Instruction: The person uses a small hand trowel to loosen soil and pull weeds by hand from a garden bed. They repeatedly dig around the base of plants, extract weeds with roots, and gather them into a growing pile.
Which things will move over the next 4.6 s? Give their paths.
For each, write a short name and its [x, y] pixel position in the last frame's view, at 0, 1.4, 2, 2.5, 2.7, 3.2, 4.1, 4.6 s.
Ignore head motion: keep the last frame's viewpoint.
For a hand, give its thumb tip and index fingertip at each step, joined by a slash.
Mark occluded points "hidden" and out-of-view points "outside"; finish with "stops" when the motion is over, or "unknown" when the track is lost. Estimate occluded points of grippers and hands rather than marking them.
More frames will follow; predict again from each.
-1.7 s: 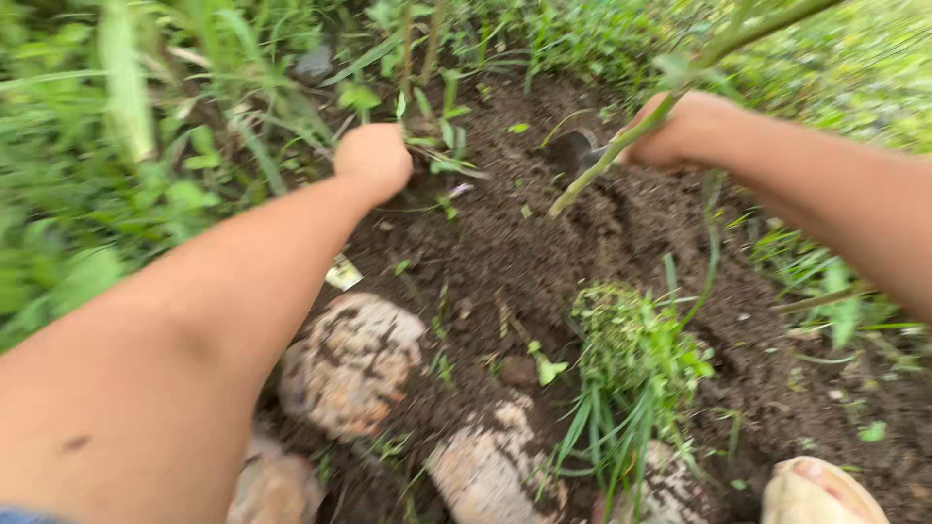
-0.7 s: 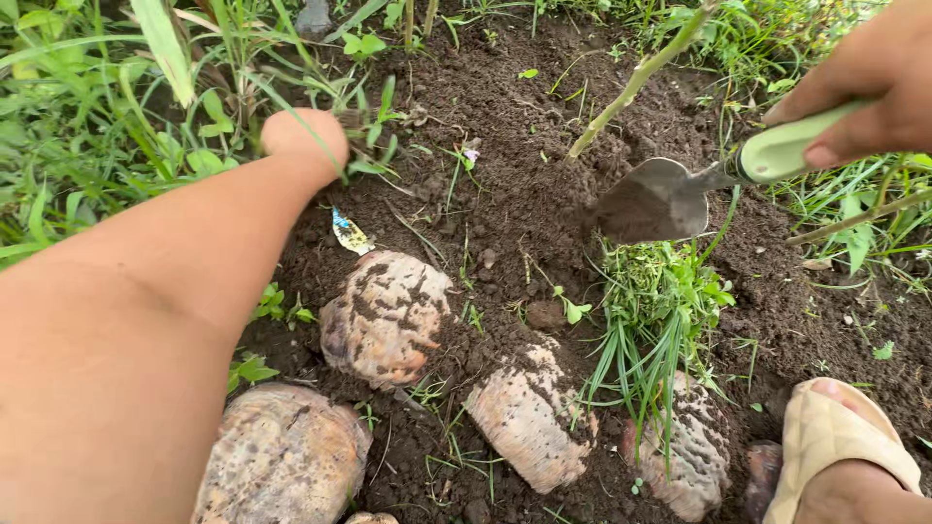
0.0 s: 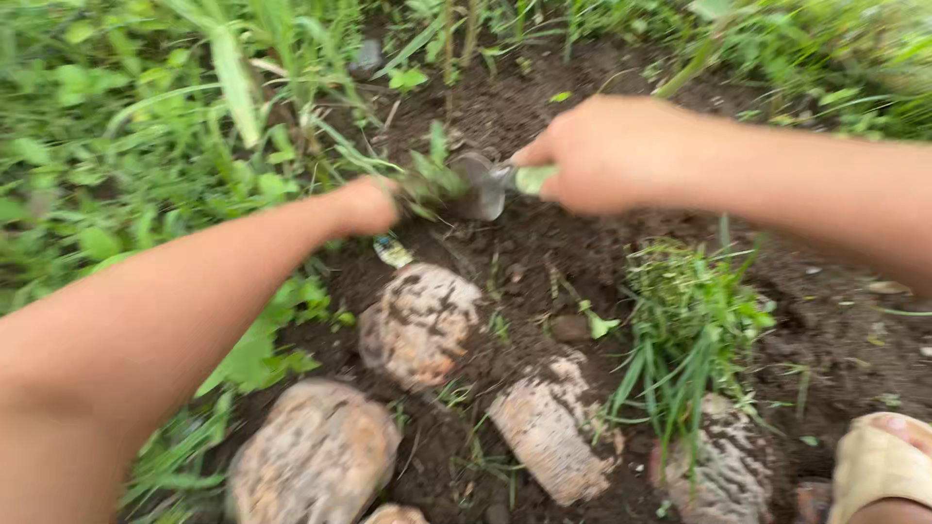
hand trowel with pale green handle: [504, 179] [445, 141] [459, 129] [453, 136] [456, 131] [453, 131] [457, 135] [460, 137]
handful of weeds with roots: [422, 186] [372, 303] [391, 230] [345, 255] [394, 293] [337, 238] [357, 273] [297, 301]
left hand: [386, 220]/[386, 222] [331, 303]/[331, 298] [347, 247]/[347, 239] [312, 265]/[310, 270] [339, 293]/[345, 276] [296, 245]/[290, 244] [310, 277]/[304, 272] [275, 314]/[269, 316]
right hand: [557, 189]/[522, 164] [492, 189]/[496, 189] [492, 131]/[471, 123] [496, 164]/[490, 159] [494, 161]/[492, 159] [485, 153]/[483, 152] [480, 150]/[475, 137] [487, 191]/[482, 187]

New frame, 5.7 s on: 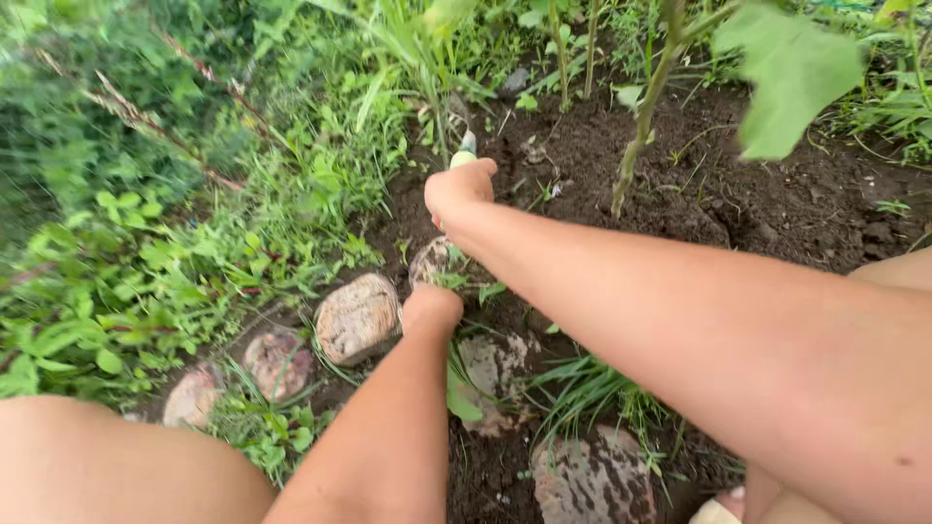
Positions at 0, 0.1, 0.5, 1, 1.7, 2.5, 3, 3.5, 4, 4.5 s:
hand trowel with pale green handle: [466, 148] [458, 158] [451, 180] [462, 168] [470, 180] [510, 201] [470, 208] [463, 205] [470, 207] [431, 213]
handful of weeds with roots: [460, 288] [461, 283] [475, 298] [433, 266] [423, 274] [413, 215] [401, 257] [320, 213] [383, 242] [390, 276]
left hand: [442, 298]/[429, 297] [439, 301]/[430, 299] [442, 286]/[442, 281] [402, 274]/[406, 276] [394, 282]/[397, 282] [391, 214]/[393, 218] [374, 247]/[377, 246] [350, 243]/[345, 244] [358, 259]/[358, 265] [361, 268]/[359, 263]
right hand: [446, 185]/[469, 181] [443, 189]/[447, 192] [470, 203]/[471, 183] [476, 173]/[479, 159] [483, 197]/[490, 179] [546, 238]/[547, 202] [507, 240]/[502, 208] [493, 236]/[491, 203] [504, 238]/[500, 206] [462, 238]/[456, 207]

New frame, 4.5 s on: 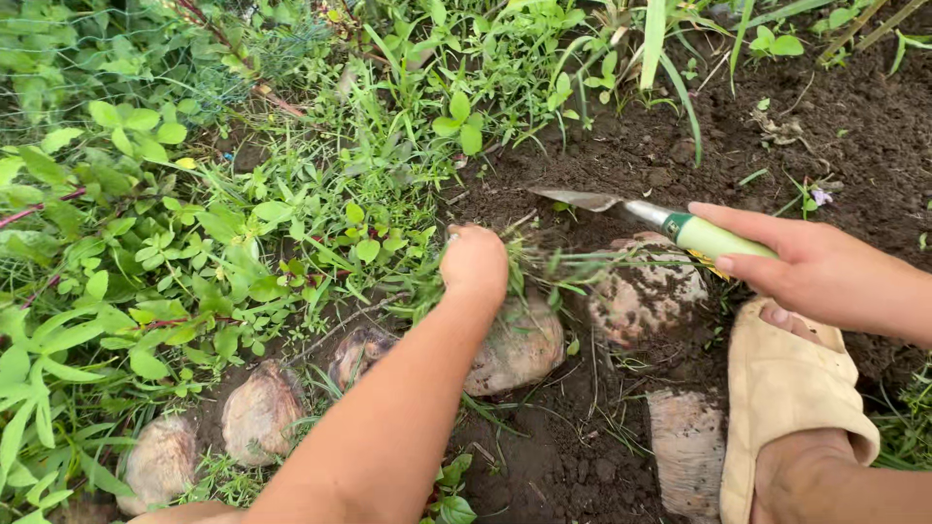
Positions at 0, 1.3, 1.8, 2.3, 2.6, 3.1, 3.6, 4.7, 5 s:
hand trowel with pale green handle: [650, 214] [793, 146] [784, 142] [781, 145] [781, 147] [781, 148] [784, 147] [783, 145] [789, 136]
handful of weeds with roots: [518, 268] [578, 172] [615, 157] [560, 162] [552, 151] [556, 152] [543, 135] [613, 254] [650, 176]
left hand: [482, 253]/[474, 245] [561, 137]/[556, 142] [607, 100]/[601, 92] [537, 144]/[535, 135] [526, 126]/[518, 124] [530, 139]/[532, 142] [522, 113]/[520, 112] [567, 225]/[572, 220] [645, 149]/[654, 141]
right hand: [716, 267]/[693, 211] [870, 209]/[852, 146] [848, 198]/[837, 146] [845, 203]/[839, 145] [842, 206]/[836, 149] [841, 211]/[835, 148] [845, 205]/[837, 148] [846, 197]/[836, 142] [843, 191]/[831, 134]

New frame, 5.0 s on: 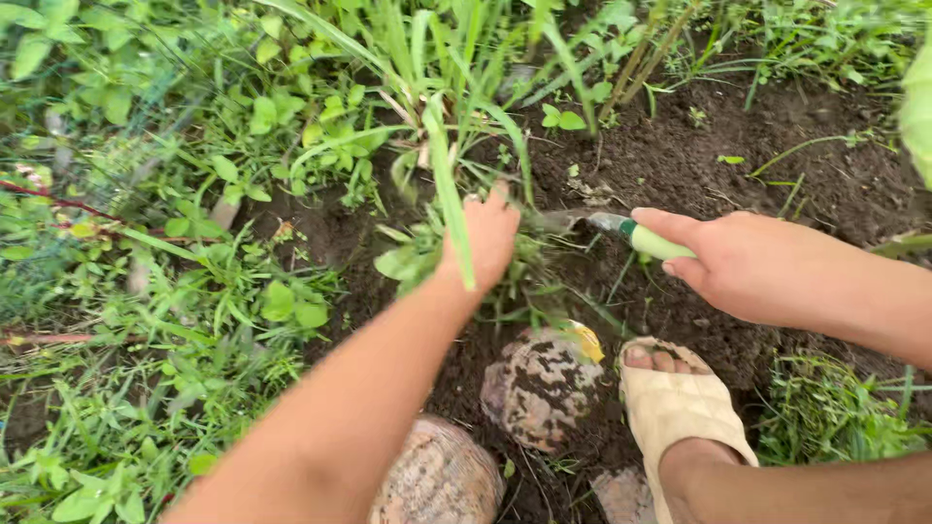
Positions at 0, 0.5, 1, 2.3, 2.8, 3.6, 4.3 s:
hand trowel with pale green handle: [609, 223] [608, 227] [588, 185] [536, 201] [544, 203] [702, 194] [695, 194]
handful of weeds with roots: [510, 259] [484, 260] [413, 270] [452, 335] [395, 220] [570, 169] [586, 150]
left hand: [495, 236]/[500, 225] [458, 233]/[459, 234] [388, 232]/[387, 231] [402, 302]/[410, 291] [354, 195]/[354, 194] [558, 137]/[570, 119] [574, 99]/[569, 101]
right hand: [668, 269]/[638, 210] [675, 275]/[651, 218] [659, 241]/[634, 176] [606, 224]/[560, 181] [612, 238]/[572, 191] [770, 264]/[750, 207] [762, 261]/[760, 187]

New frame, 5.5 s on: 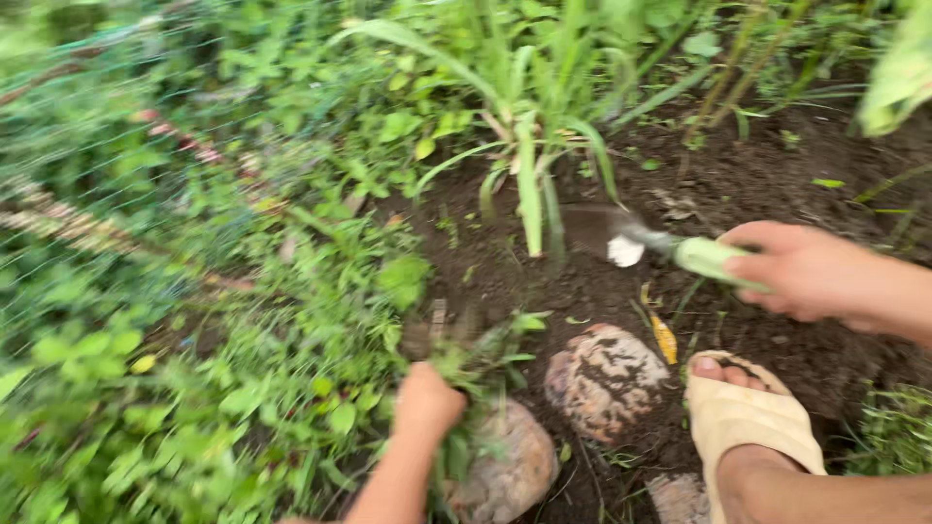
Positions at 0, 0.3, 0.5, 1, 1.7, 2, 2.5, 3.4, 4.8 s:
hand trowel with pale green handle: [658, 242] [706, 190] [670, 199] [661, 175] [678, 166] [684, 162] [642, 201] [572, 272] [629, 247]
left hand: [453, 390]/[433, 380] [463, 397]/[446, 385] [470, 400]/[445, 389] [465, 400]/[448, 386] [471, 395]/[448, 379] [479, 402]/[459, 386] [482, 397]/[455, 383] [477, 395]/[449, 382] [477, 396]/[447, 379]
right hand: [747, 267]/[730, 248] [774, 218]/[744, 185] [695, 221]/[681, 207] [697, 198]/[688, 191] [698, 198]/[688, 181] [724, 215]/[719, 171] [662, 243]/[654, 221] [636, 285]/[594, 267] [696, 264]/[640, 233]

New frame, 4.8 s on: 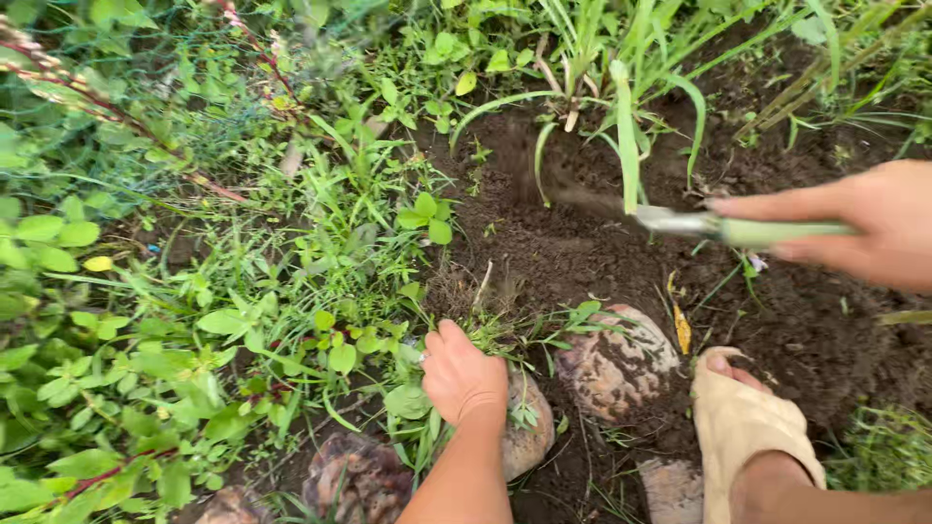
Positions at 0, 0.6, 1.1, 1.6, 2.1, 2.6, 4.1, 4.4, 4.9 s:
hand trowel with pale green handle: [681, 224] [755, 211] [670, 237] [715, 164] [716, 164] [707, 208] [553, 260] [550, 260] [554, 248]
handful of weeds with roots: [481, 329] [475, 329] [480, 326] [484, 322] [484, 327] [484, 323] [442, 241] [437, 244] [493, 299]
left hand: [480, 355]/[451, 334] [482, 354]/[456, 336] [480, 353]/[451, 338] [485, 356]/[453, 335] [482, 352]/[455, 338] [475, 346]/[454, 330] [405, 230]/[391, 216] [405, 249]/[407, 249] [462, 297]/[463, 288]
right hand: [754, 252]/[696, 212] [867, 249]/[812, 201] [717, 279]/[688, 231] [742, 193]/[732, 175] [744, 207]/[747, 192] [805, 252]/[752, 197] [587, 315]/[594, 310] [590, 317]/[593, 311] [592, 307]/[598, 307]

